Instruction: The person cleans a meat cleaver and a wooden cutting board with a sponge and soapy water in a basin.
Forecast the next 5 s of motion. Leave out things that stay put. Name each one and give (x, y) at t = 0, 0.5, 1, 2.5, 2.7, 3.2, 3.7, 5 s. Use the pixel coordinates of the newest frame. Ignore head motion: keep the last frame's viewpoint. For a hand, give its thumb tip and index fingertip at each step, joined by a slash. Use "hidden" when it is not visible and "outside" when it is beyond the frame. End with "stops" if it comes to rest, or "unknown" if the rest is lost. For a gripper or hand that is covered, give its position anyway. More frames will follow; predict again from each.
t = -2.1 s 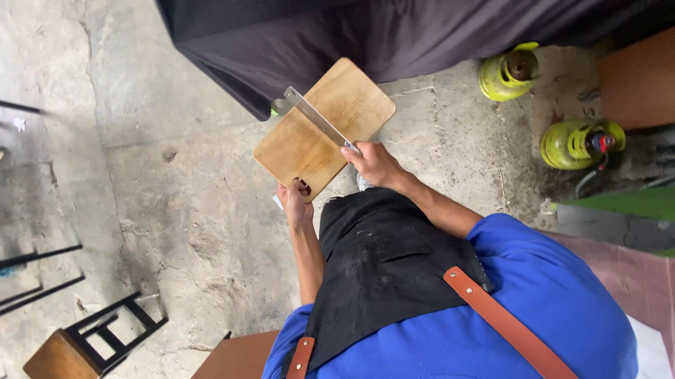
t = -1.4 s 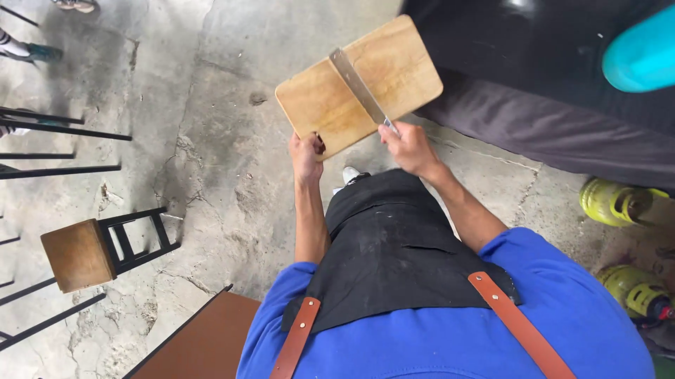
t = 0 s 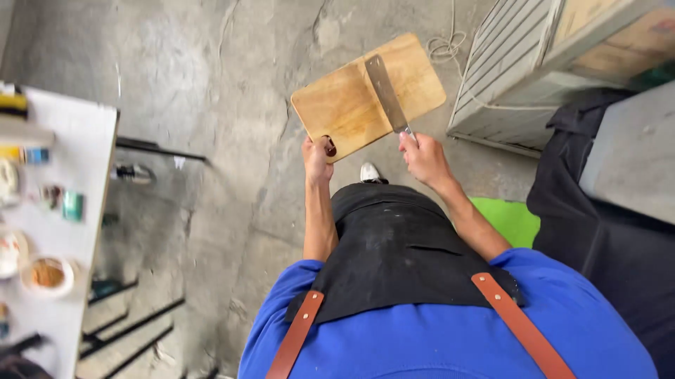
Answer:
wooden cutting board: (368, 98) (388, 9) outside outside outside outside outside outside
steel meat cleaver: (389, 102) outside outside outside outside outside outside outside
left hand: (328, 138)/(325, 133) (336, 25)/(335, 15) outside outside outside outside outside outside
right hand: (403, 132)/(404, 148) outside/(417, 17) outside outside outside outside outside outside

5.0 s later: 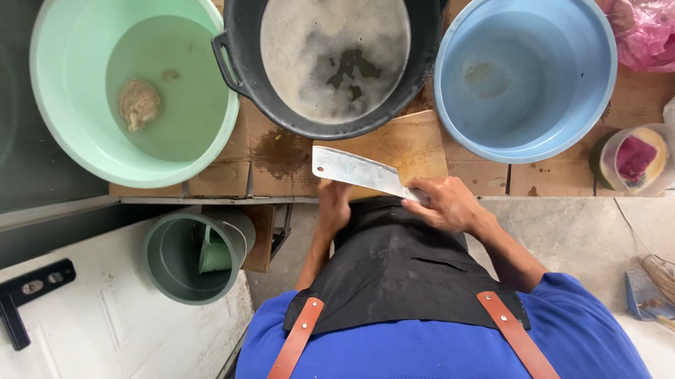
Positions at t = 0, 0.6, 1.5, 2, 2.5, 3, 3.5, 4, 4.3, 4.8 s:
wooden cutting board: (384, 154) (374, 168) stops
steel meat cleaver: (367, 174) (376, 113) (364, 70) (368, 64) (356, 84) (343, 100) (323, 115) (305, 117) (297, 103) (292, 89)
magenta sponge: (635, 158) (635, 158) (637, 147) (635, 146) (625, 151) (553, 183) (438, 187) (391, 151) (381, 145) (379, 146)
clear plastic soap tub: (637, 160) (637, 160) (637, 160) (637, 158) (635, 160) (567, 186) (454, 186) (404, 146) (396, 145) (396, 145)
left hand: (349, 180)/(351, 171) (393, 132)/(409, 147) (371, 96)/(383, 116) (373, 91)/(383, 111) (360, 112)/(372, 132) (343, 130)/(353, 151) (321, 144)/(330, 164) (303, 144)/(313, 163) (292, 130)/(301, 150) (284, 115)/(293, 136)
right hand: (405, 202)/(408, 188) (513, 134)/(509, 122) (622, 138)/(664, 139) (621, 137)/(648, 133) (586, 155)/(608, 146) (520, 193)/(531, 193) (419, 211)/(426, 205) (374, 176)/(377, 166) (368, 179)/(381, 165) (376, 167)/(384, 128)

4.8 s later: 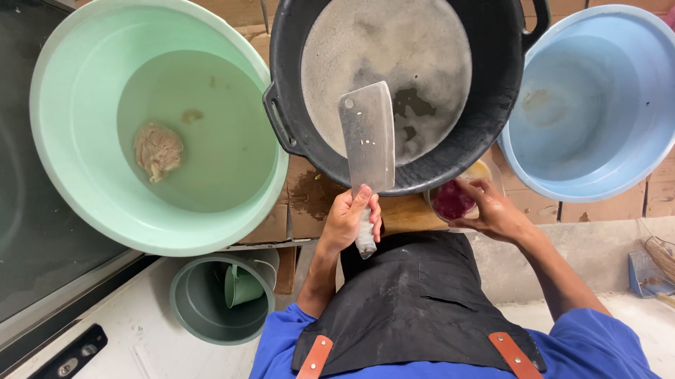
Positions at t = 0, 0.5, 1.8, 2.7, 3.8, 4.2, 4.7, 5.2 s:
steel meat cleaver: (369, 158) (369, 158) (370, 158) (393, 118) (384, 158) (386, 155) (392, 160) (395, 160)
magenta sponge: (452, 200) (451, 196) (477, 183) (376, 154) (388, 133) (382, 112) (387, 107) (397, 124)
left hand: (364, 190)/(372, 209) (365, 188)/(374, 208) (367, 187)/(375, 208) (388, 177)/(387, 193) (390, 175)/(390, 192) (387, 175)/(388, 193) (391, 184)/(391, 201) (396, 186)/(396, 202)
right hand: (452, 225)/(456, 179) (452, 204)/(459, 183) (469, 193)/(479, 176) (373, 167)/(376, 145) (376, 126)/(388, 116) (376, 106)/(386, 98) (383, 92)/(395, 88) (400, 108)/(408, 106)

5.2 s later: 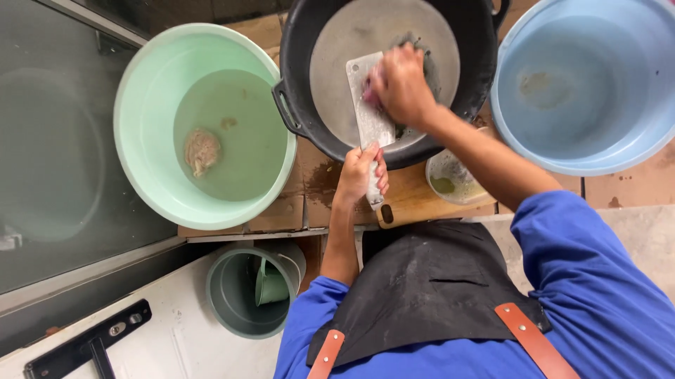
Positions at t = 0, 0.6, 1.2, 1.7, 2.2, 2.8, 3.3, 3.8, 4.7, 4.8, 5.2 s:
steel meat cleaver: (372, 120) (404, 99) (365, 91) (350, 77) (340, 107) (343, 88) (337, 111) (338, 94) (351, 97) (356, 91) (381, 97)
magenta sponge: (373, 91) (408, 100) (366, 115) (341, 110) (345, 75) (337, 111) (331, 83) (339, 97) (385, 35) (397, 35) (427, 36)
left hand: (375, 144)/(377, 160) (411, 135)/(398, 146) (386, 147)/(374, 147) (359, 140)/(355, 139) (355, 141)/(350, 140) (356, 143)/(352, 138) (353, 141)/(349, 140) (354, 141)/(349, 136) (357, 142)/(357, 138) (359, 137)/(357, 135) (381, 120)/(370, 121)
right hand: (374, 76)/(381, 74) (417, 76)/(410, 90) (366, 113)/(369, 95) (339, 109)/(343, 97) (346, 77)/(353, 67) (334, 108)/(338, 90) (326, 95)/(337, 81) (332, 95)/(349, 92) (387, 26)/(396, 30) (404, 21)/(413, 28) (435, 14)/(442, 31)

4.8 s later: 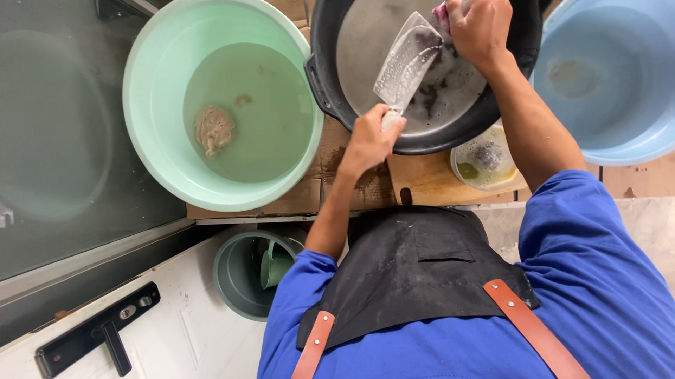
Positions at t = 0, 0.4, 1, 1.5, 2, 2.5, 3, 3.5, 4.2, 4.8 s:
steel meat cleaver: (404, 72) (419, 81) (427, 74) (416, 55) (411, 39) (403, 47) (415, 55) (404, 60) (408, 57) (409, 34)
magenta sponge: (445, 15) (474, 18) (465, 15) (438, 75) (431, 68) (446, 61) (471, 49) (466, 49) (469, 49) (481, 46)
left hand: (404, 120)/(399, 118) (418, 104)/(404, 105) (431, 82)/(420, 88) (424, 74)/(426, 76) (420, 65)/(427, 63) (427, 64)/(434, 68) (429, 86)/(420, 100) (411, 101)/(408, 92) (395, 79)/(392, 68) (393, 32)/(382, 59)
right hand: outside/(462, 8) outside/(490, 13) outside/(482, 3) (442, 56)/(433, 68) (439, 52)/(420, 73) (454, 41)/(439, 60) (485, 24)/(466, 53) (479, 24)/(463, 56) (482, 26)/(466, 56) (499, 26)/(483, 52)

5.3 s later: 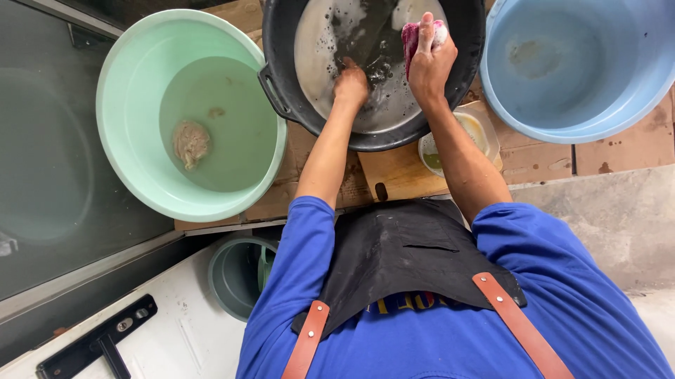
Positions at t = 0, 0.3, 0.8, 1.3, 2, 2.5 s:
steel meat cleaver: (361, 47) (355, 43) (341, 30) (324, 26) (321, 44) (319, 57)
left hand: (359, 80)/(343, 59) (364, 92)/(359, 86) (342, 47)/(344, 65) (336, 37)/(331, 51) (361, 88)/(355, 82) (336, 35)/(340, 52)

